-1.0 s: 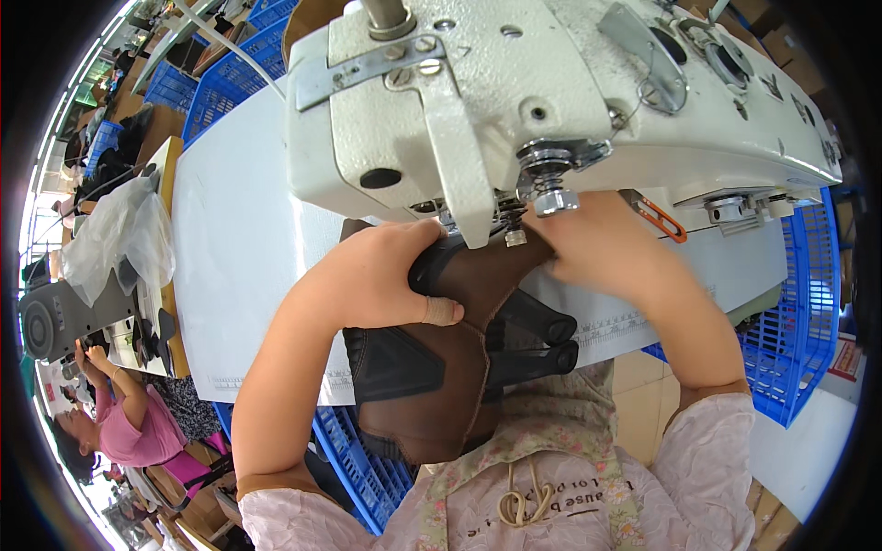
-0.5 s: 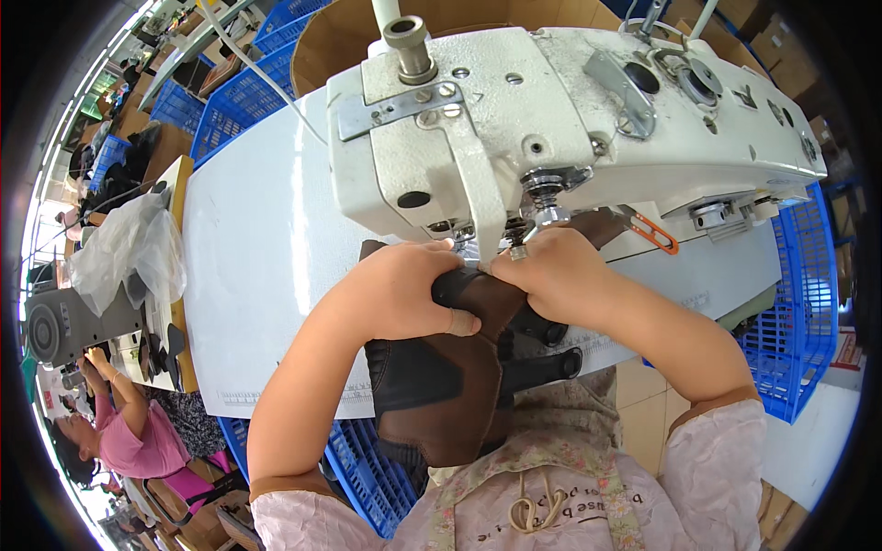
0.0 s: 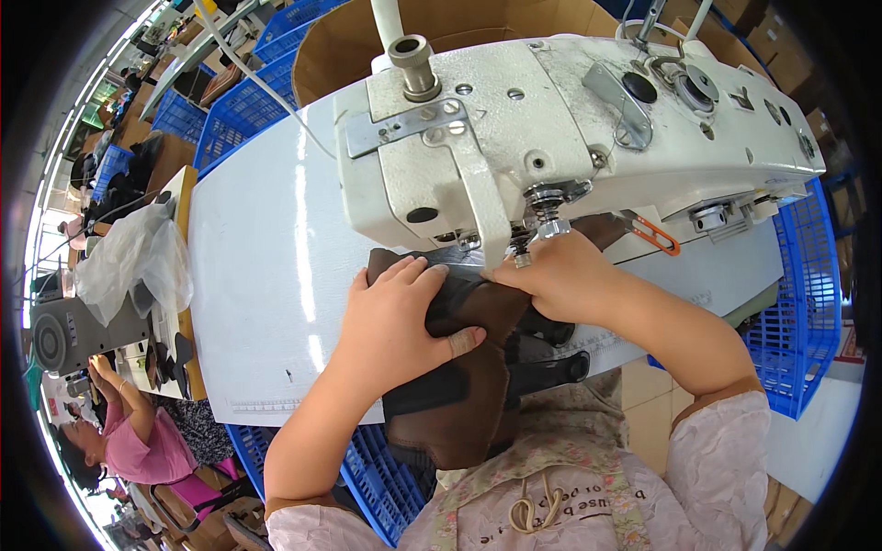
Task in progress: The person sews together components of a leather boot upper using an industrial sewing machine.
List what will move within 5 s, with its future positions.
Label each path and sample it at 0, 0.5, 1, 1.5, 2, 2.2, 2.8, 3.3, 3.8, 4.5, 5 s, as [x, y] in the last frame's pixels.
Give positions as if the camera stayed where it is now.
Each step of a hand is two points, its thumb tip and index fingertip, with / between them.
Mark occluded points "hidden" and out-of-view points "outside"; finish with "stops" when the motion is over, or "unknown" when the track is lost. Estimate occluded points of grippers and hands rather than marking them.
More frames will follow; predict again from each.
brown and black leather boot upper: [471, 350] [470, 346] [467, 342] [469, 339] [469, 339] [471, 339] [470, 356] [465, 380] [487, 459] [497, 479] [493, 477]
left hand: [481, 339]/[438, 286] [481, 326]/[440, 275] [478, 312]/[436, 272] [476, 309]/[439, 270] [478, 310]/[436, 271] [478, 310]/[437, 267] [474, 382]/[423, 308] [395, 379]/[355, 322] [397, 484]/[369, 415] [395, 505]/[372, 436] [380, 507]/[356, 444]
right hand: [530, 285]/[490, 276] [532, 271]/[495, 261] [536, 263]/[533, 256] [539, 263]/[534, 258] [540, 265]/[534, 257] [539, 265]/[533, 258] [518, 324]/[484, 311] [511, 374]/[480, 353] [539, 391]/[539, 346] [543, 433]/[553, 405] [535, 438]/[549, 417]

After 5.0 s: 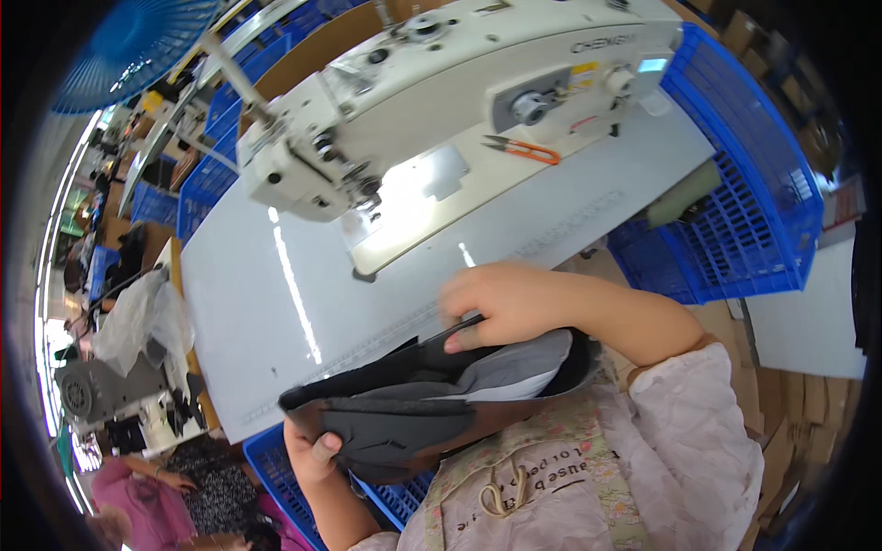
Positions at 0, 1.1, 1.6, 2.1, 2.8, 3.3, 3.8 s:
brown and black leather boot upper: [434, 399] [462, 442] [440, 385] [193, 293] hidden hidden hidden
left hand: [336, 440]/[318, 393] [407, 499]/[422, 490] [344, 453]/[320, 401] [149, 297]/[142, 274] [227, 238]/[224, 213] [280, 345]/[274, 322] [372, 361]/[364, 328]
right hand: [457, 350]/[468, 329] [536, 380]/[534, 374] [535, 173]/[526, 153] [535, 189]/[535, 163] [525, 193]/[523, 181] [670, 218]/[676, 214] [678, 231]/[687, 221]

